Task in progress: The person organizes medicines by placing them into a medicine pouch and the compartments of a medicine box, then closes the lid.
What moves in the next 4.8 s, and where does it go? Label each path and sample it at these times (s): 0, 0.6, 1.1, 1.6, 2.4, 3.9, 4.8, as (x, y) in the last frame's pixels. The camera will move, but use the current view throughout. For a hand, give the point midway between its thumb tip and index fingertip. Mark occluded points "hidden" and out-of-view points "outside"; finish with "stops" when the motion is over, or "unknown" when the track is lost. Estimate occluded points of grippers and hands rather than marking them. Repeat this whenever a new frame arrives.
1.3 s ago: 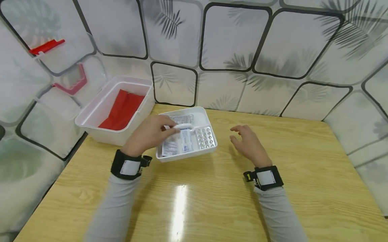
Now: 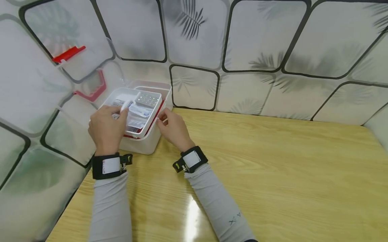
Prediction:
left hand: (124, 107) (127, 110) (127, 108) (125, 107) (129, 111) (142, 114) (139, 111)
right hand: (158, 118) (159, 120) (159, 120) (159, 121) (156, 110) (159, 113) (159, 111)

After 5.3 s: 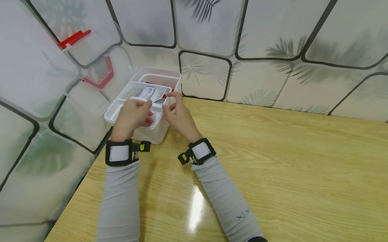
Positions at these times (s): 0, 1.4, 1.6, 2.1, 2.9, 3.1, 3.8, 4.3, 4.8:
white compartment tray with medicines: (139, 102) (152, 116) (152, 114) (153, 118) (158, 123) stops
plastic first-aid box with clear lid and red handle: (144, 108) (162, 119) (163, 119) (164, 122) (171, 127) stops
left hand: (151, 105) (128, 119) (128, 112) (123, 112) (134, 112) (134, 112) (123, 110) (132, 114) (132, 112)
right hand: (165, 101) (200, 94) (196, 100) (190, 112) (193, 118) (193, 119) (194, 119) (193, 117) (191, 116)

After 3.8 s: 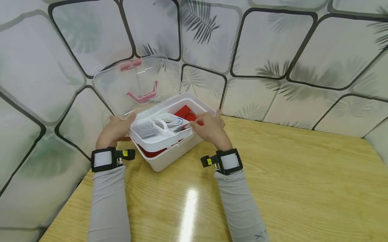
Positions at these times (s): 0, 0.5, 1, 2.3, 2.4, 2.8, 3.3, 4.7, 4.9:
white compartment tray with medicines: (160, 130) (160, 131) (160, 129) (157, 125) (157, 124) (157, 125) (158, 129) (196, 141) (213, 140)
plastic first-aid box with clear lid and red handle: (171, 132) (172, 132) (172, 132) (171, 132) (171, 132) (172, 131) (171, 131) (209, 149) (213, 147)
left hand: (127, 115) (135, 118) (135, 117) (134, 113) (134, 112) (134, 112) (136, 115) (172, 110) (176, 107)
right hand: (192, 125) (191, 123) (190, 123) (191, 115) (191, 114) (189, 116) (188, 121) (246, 125) (251, 121)

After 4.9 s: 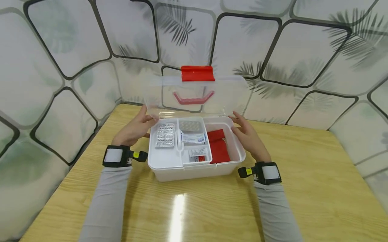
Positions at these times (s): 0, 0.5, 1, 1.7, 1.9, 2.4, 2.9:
white compartment tray with medicines: (180, 143) (180, 143) (180, 143) (180, 143) (195, 138) (205, 134) (213, 134)
plastic first-aid box with clear lid and red handle: (196, 147) (206, 142) (209, 142) (209, 142) (209, 141) (220, 137) (230, 139)
left hand: (157, 109) (172, 113) (170, 112) (174, 113) (174, 111) (181, 115) (189, 122)
right hand: (231, 120) (240, 122) (243, 119) (245, 116) (244, 115) (257, 116) (271, 119)

